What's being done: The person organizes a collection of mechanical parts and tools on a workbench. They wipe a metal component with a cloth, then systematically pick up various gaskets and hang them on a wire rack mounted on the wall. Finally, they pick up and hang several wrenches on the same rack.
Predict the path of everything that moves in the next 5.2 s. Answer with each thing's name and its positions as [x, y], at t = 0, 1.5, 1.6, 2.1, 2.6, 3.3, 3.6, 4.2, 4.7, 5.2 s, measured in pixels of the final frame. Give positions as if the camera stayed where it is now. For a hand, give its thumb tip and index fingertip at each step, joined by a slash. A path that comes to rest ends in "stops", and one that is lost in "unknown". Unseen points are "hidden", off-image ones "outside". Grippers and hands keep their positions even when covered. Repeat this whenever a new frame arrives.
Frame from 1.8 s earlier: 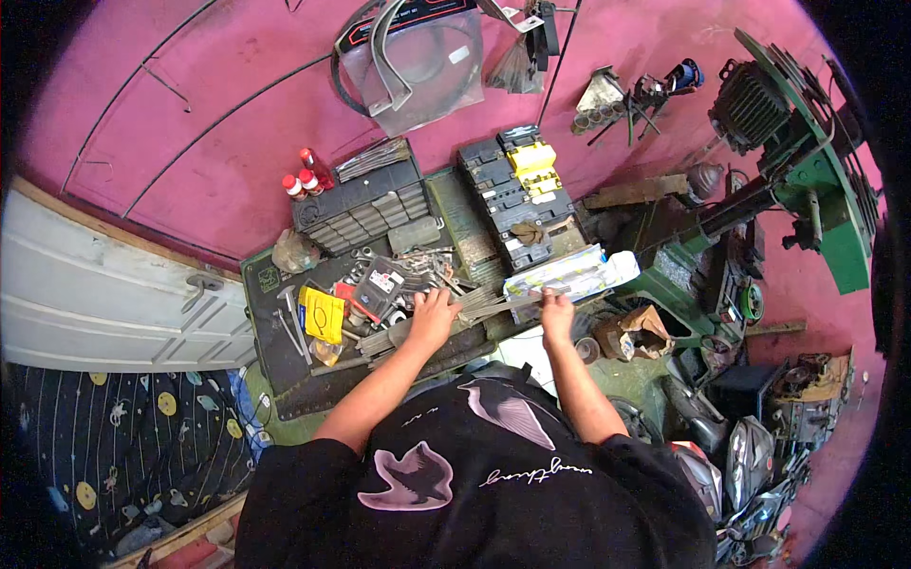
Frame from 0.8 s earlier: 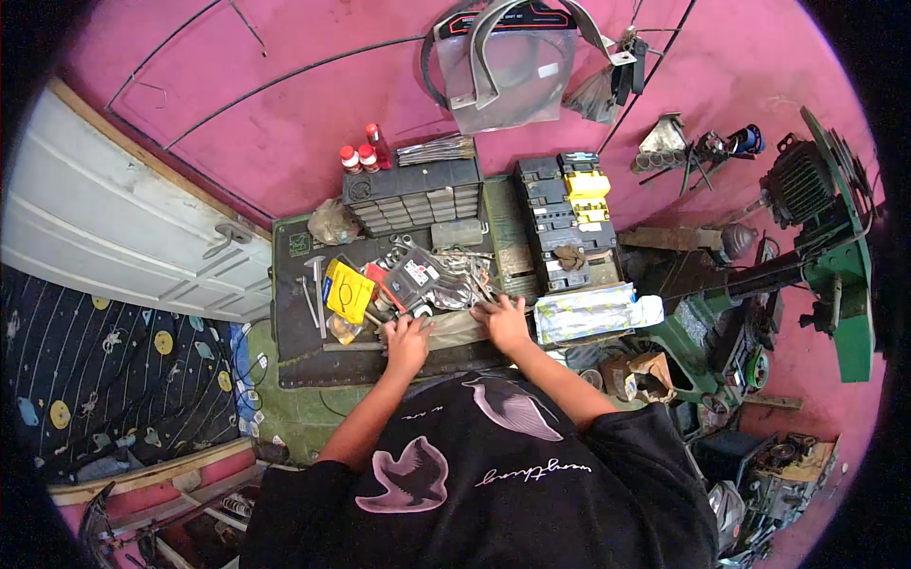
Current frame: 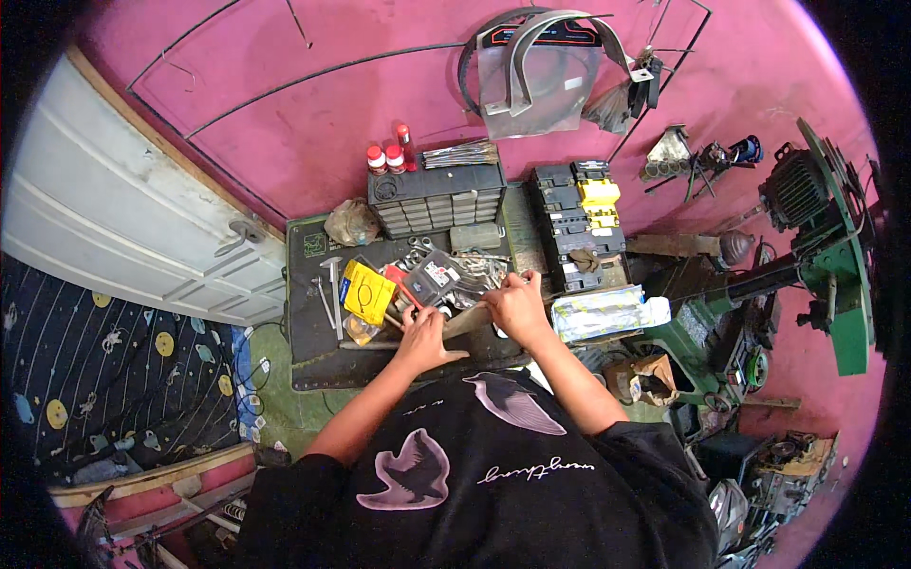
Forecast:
bundle of welding rods in plastic wrap: [463, 321] [463, 315] [464, 319] [463, 315] [466, 318] [458, 311] [458, 308] [459, 317] [475, 324] [477, 333]
left hand: [464, 349]/[444, 316] [476, 332]/[475, 309] [476, 330]/[475, 308] [481, 323]/[477, 309] [478, 328]/[476, 312] [484, 317]/[475, 288] [483, 318]/[478, 291] [482, 325]/[479, 304] [493, 331]/[490, 314] [500, 349]/[496, 327]
right hand: [490, 304]/[488, 302] [455, 332]/[462, 308] [453, 336]/[459, 310] [452, 330]/[461, 304] [455, 330]/[464, 304] [460, 329]/[455, 281] [464, 330]/[459, 292] [468, 330]/[457, 304] [485, 317]/[481, 303] [487, 336]/[485, 317]

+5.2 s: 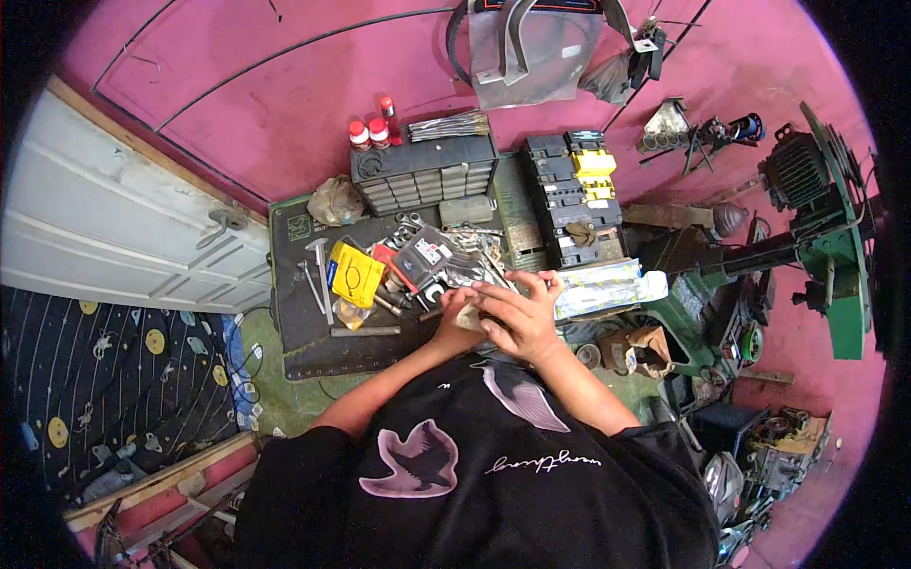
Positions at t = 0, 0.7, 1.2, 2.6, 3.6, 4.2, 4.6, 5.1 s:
bundle of welding rods in plastic wrap: [473, 313] [469, 302] [482, 299] [483, 329] [591, 290] stops
left hand: [496, 326]/[491, 304] [487, 309]/[485, 292] [483, 325]/[483, 297] [460, 349]/[455, 334] [568, 299]/[569, 287] [568, 303]/[568, 284] [568, 308]/[572, 276] [582, 321]/[572, 281]
right hand: [485, 319]/[482, 300] [463, 323]/[464, 291] [462, 310]/[466, 297] [503, 322]/[505, 317] [617, 286]/[615, 282] [611, 283]/[606, 275] [605, 304]/[608, 274] [590, 307]/[602, 271]

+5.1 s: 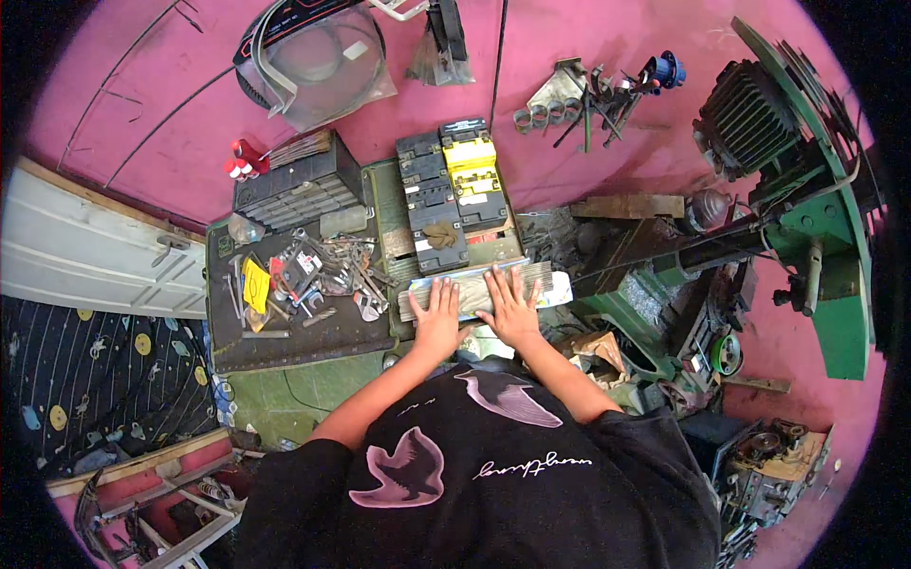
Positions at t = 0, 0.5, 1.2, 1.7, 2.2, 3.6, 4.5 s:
left hand: [470, 329]/[454, 287] [469, 328]/[452, 283] [469, 329]/[452, 283] [467, 331]/[451, 283] [470, 334]/[453, 289] [397, 302]/[390, 285] [400, 321]/[394, 302]

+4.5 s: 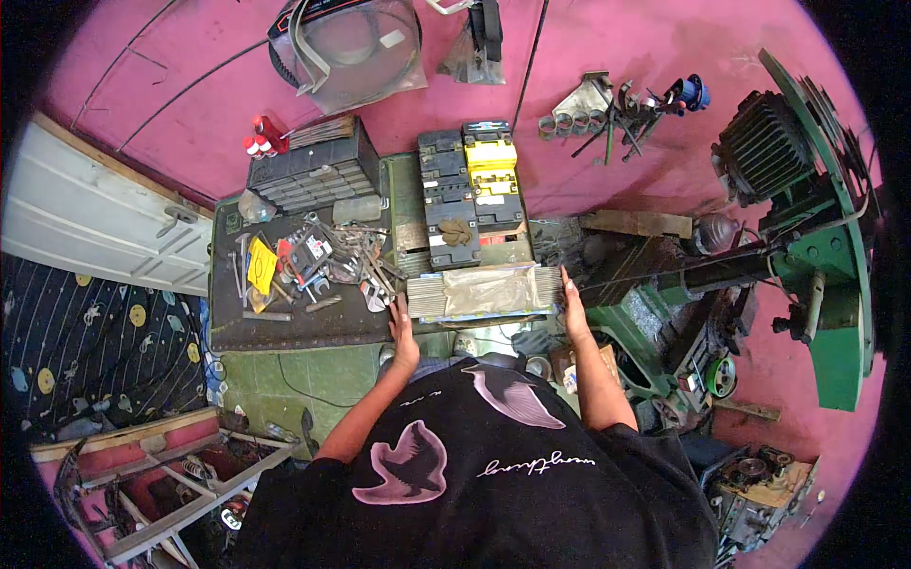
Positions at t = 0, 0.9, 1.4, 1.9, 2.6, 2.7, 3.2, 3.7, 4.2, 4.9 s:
left hand: [405, 314]/[400, 295] [403, 310]/[404, 291] [407, 302]/[405, 284] [405, 298]/[403, 282] [441, 311]/[419, 282] [444, 314]/[419, 284] [445, 315]/[420, 285] [407, 308]/[378, 284] [430, 328]/[420, 303] [361, 284]/[360, 249]
right hand: [571, 279]/[560, 265] [565, 280]/[558, 268] [562, 277]/[557, 261] [563, 278]/[560, 262] [534, 299]/[545, 270] [533, 299]/[544, 270] [532, 297]/[545, 270] [510, 297]/[523, 267] [449, 321]/[456, 286] [394, 252]/[410, 250]

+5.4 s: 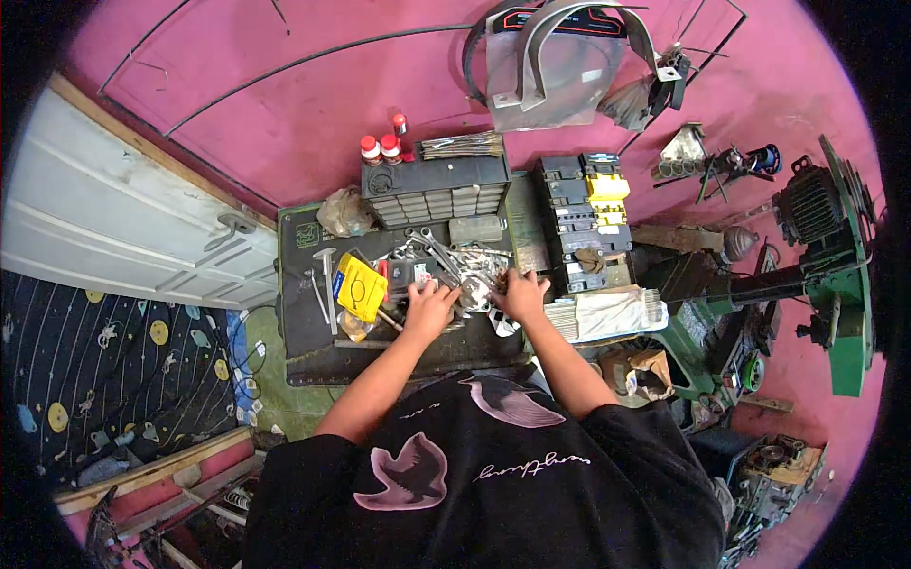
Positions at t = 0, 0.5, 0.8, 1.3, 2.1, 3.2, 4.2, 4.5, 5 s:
stack of metal gaskets: [480, 272] [478, 273] [472, 281] [476, 281] [486, 289] [470, 329] [477, 333] stops
silver cylinder base gasket: hidden hidden hidden hidden hidden hidden [477, 281] [476, 265] [460, 191]
grey and red parts packet: [411, 276] [404, 270] [396, 265] stops
bunch of steel wrenches: [448, 270] [443, 271] [443, 291] [441, 282] [426, 292] [422, 308] stops
left hand: [449, 310]/[459, 291] [449, 304]/[462, 282] [416, 321]/[428, 306] [448, 314]/[457, 287] [437, 313]/[428, 301] [468, 340]/[447, 343] [470, 288]/[469, 283] [457, 284]/[455, 278] [433, 231]/[431, 229]
right hand: [493, 292]/[512, 273] [499, 297]/[509, 283] [473, 334]/[474, 322] [498, 283]/[523, 272] [499, 285]/[505, 285] [494, 294]/[498, 286] [503, 280]/[504, 274] [509, 263]/[506, 261] [497, 199]/[495, 192]

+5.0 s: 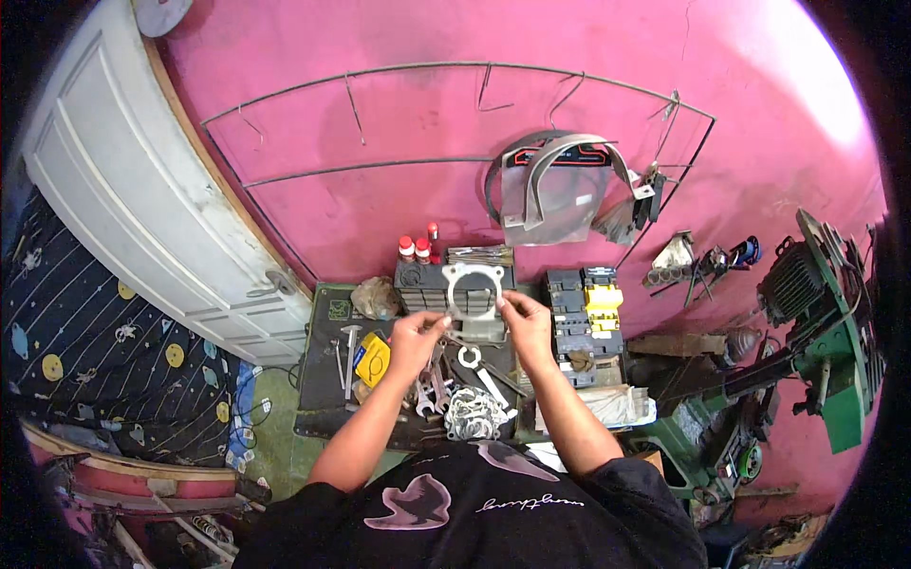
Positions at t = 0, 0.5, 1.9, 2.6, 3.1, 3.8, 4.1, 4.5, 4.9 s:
silver cylinder base gasket: [474, 294] [508, 118] [443, 120] [440, 131] stops
dark cylinder head gasket: hidden hidden hidden hidden [474, 404] [474, 346] [475, 267] [483, 116] [463, 104]
left hand: [446, 321]/[445, 319] [468, 136]/[465, 137] [441, 100]/[436, 101] [460, 436]/[457, 399] [463, 419]/[464, 398] [451, 362]/[447, 363] [444, 287]/[442, 288] [449, 137]/[444, 139] [432, 108]/[430, 107]
right hand: [499, 300]/[499, 294] [530, 132]/[542, 126] [456, 120]/[462, 108] [480, 429]/[487, 400] [488, 412]/[494, 386] [484, 353]/[501, 330] [497, 278]/[502, 274] [505, 126]/[513, 123] [512, 118]/[543, 102]

